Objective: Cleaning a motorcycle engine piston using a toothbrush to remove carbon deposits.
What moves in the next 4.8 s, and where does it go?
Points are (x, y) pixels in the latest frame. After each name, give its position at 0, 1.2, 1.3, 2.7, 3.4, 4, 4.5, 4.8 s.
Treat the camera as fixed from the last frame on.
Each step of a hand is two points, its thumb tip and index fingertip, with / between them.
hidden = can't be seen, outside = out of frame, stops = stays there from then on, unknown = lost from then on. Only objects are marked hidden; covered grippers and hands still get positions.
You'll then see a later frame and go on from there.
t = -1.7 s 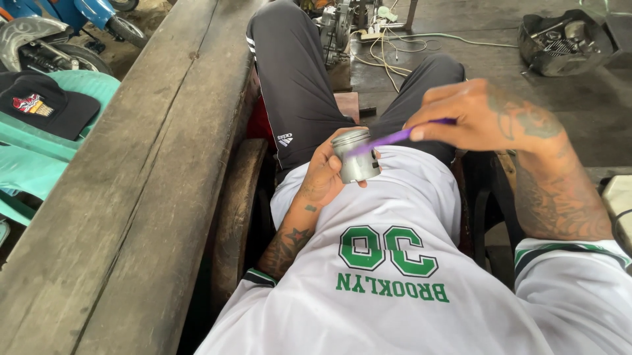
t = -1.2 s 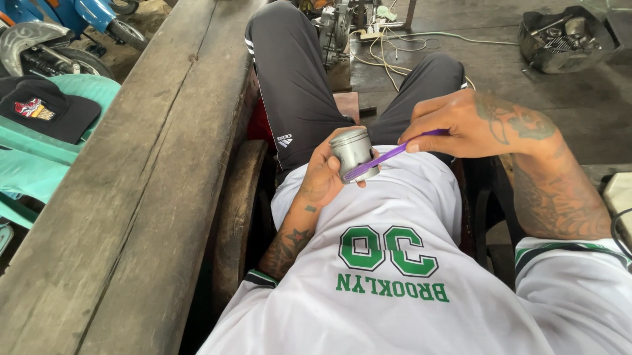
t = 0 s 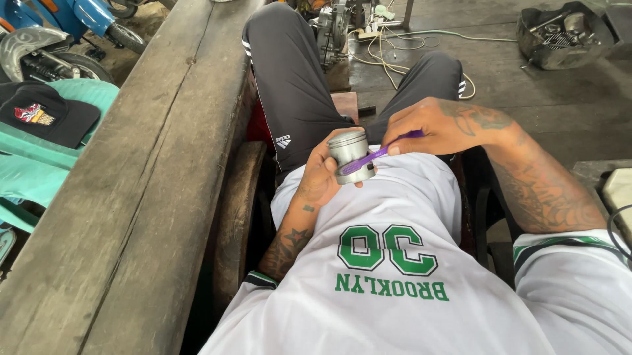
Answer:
purple toothbrush: (381, 152) (380, 155) (380, 155) (387, 151) (384, 152) (396, 127) (391, 144) (398, 126)
right hand: (392, 152)/(380, 154) (386, 159)/(367, 157) (386, 158)/(367, 156) (403, 149)/(391, 145) (399, 152)/(388, 149) (412, 129)/(400, 122) (408, 142)/(394, 138) (413, 129)/(401, 121)

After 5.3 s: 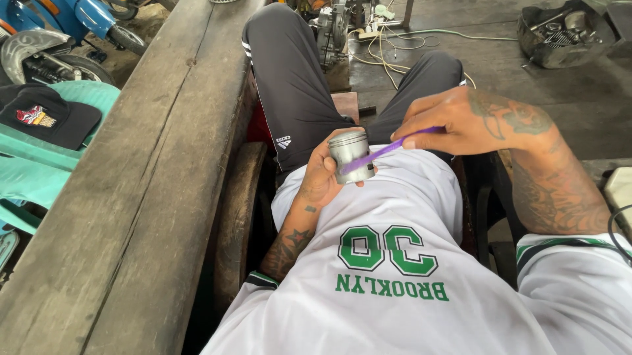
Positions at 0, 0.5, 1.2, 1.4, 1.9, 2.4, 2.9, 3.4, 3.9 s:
purple toothbrush: (391, 147) (397, 146) (391, 154) (399, 132) (389, 157) (397, 140) (405, 126) (391, 133) (392, 132)
left hand: (327, 162)/(360, 131) (330, 164)/(362, 132) (331, 163)/(360, 131) (331, 165)/(357, 135) (332, 162)/(355, 133) (333, 170)/(361, 134) (327, 164)/(359, 131) (337, 172)/(361, 128) (345, 173)/(358, 129)
right hand: (407, 145)/(393, 139) (413, 145)/(395, 134) (411, 153)/(393, 143) (414, 132)/(404, 120) (406, 153)/(393, 146) (412, 141)/(399, 129) (418, 129)/(408, 117) (405, 133)/(395, 125) (406, 132)/(397, 122)

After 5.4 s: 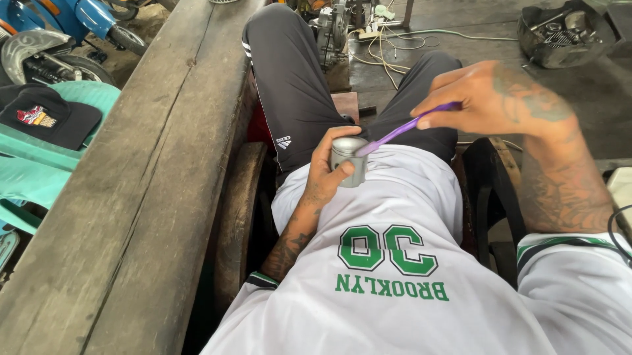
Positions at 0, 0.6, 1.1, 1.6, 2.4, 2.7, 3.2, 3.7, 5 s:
silver engine piston: (349, 162) (350, 156) (356, 157) (358, 158) (362, 157) (357, 154) (356, 154) (358, 156) (363, 158)
purple toothbrush: (406, 127) (402, 119) (393, 128) (391, 132) (393, 129) (414, 110) (398, 122) (393, 132) (410, 119)
left hand: (349, 165)/(357, 131) (345, 157)/(350, 121) (355, 163)/(356, 123) (361, 167)/(359, 126) (357, 163)/(357, 118) (355, 166)/(349, 117) (362, 171)/(354, 122) (367, 179)/(357, 128) (362, 174)/(358, 125)
right hand: (419, 124)/(412, 114) (414, 116)/(413, 106) (403, 126)/(403, 116) (400, 130)/(401, 123) (401, 128)/(402, 123) (422, 108)/(424, 105) (406, 121)/(408, 114) (400, 130)/(405, 123) (416, 117)/(419, 110)

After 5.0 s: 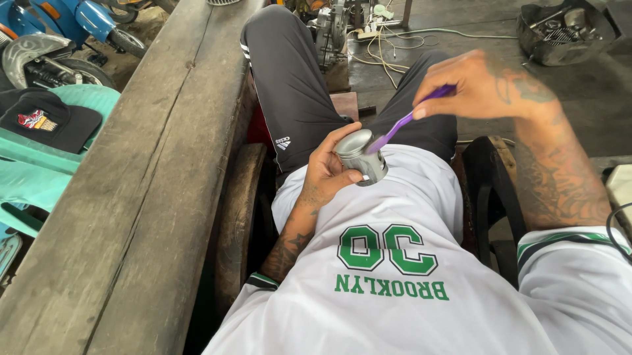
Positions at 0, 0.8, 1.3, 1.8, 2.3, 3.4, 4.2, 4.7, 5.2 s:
purple toothbrush: (408, 118) (412, 111) (404, 123) (410, 122) (419, 113) (398, 129) (412, 107) (398, 125) (402, 125)
left hand: (361, 174)/(357, 125) (358, 177)/(359, 128) (363, 181)/(362, 130) (365, 184)/(363, 132) (365, 183)/(362, 131) (365, 182)/(359, 132) (341, 163)/(356, 121) (349, 171)/(359, 123) (356, 174)/(365, 127)
right hand: (415, 117)/(417, 109) (421, 111)/(424, 102) (412, 122)/(414, 113) (417, 120)/(421, 112) (427, 110)/(430, 103) (406, 128)/(411, 121) (420, 104)/(426, 99) (406, 123)/(412, 115) (409, 124)/(413, 114)

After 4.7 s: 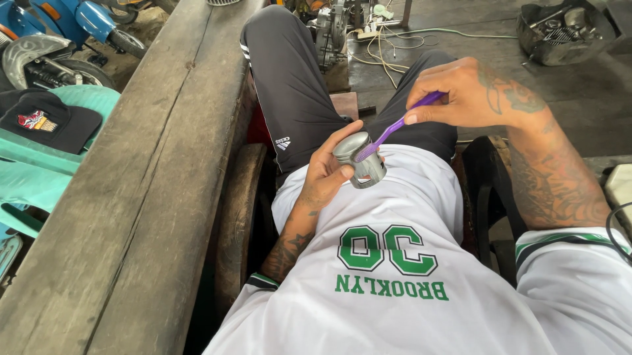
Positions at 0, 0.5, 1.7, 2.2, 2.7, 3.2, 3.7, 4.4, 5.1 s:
purple toothbrush: (398, 124) (403, 125) (400, 133) (403, 128) (410, 119) (419, 115) (416, 114) (409, 119) (400, 127)
left hand: (349, 170)/(360, 122) (357, 173)/(365, 127) (364, 172)/(365, 130) (361, 171)/(364, 130) (357, 170)/(360, 129) stops
right hand: (406, 122)/(412, 114) (410, 123)/(414, 114) (407, 132)/(408, 124) (411, 126)/(413, 118) (419, 117)/(420, 112) (430, 113)/(431, 111) (426, 111)/(428, 111) (417, 119)/(418, 114) (410, 126)/(414, 120)

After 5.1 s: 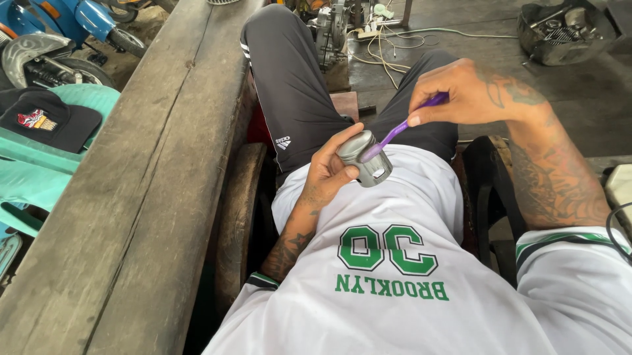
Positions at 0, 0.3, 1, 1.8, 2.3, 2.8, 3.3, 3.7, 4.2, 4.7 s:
purple toothbrush: (401, 127) (411, 112) (408, 126) (405, 126) (412, 114) (413, 110) (413, 111) (407, 116) (404, 122) (401, 125)
right hand: (410, 126)/(414, 119) (419, 112)/(421, 106) (416, 125)/(419, 117) (415, 124)/(415, 118) (421, 112)/(424, 107) (423, 109)/(425, 105) (422, 109)/(423, 105) (414, 115)/(417, 112) (412, 120)/(413, 116) (409, 123)/(410, 119)

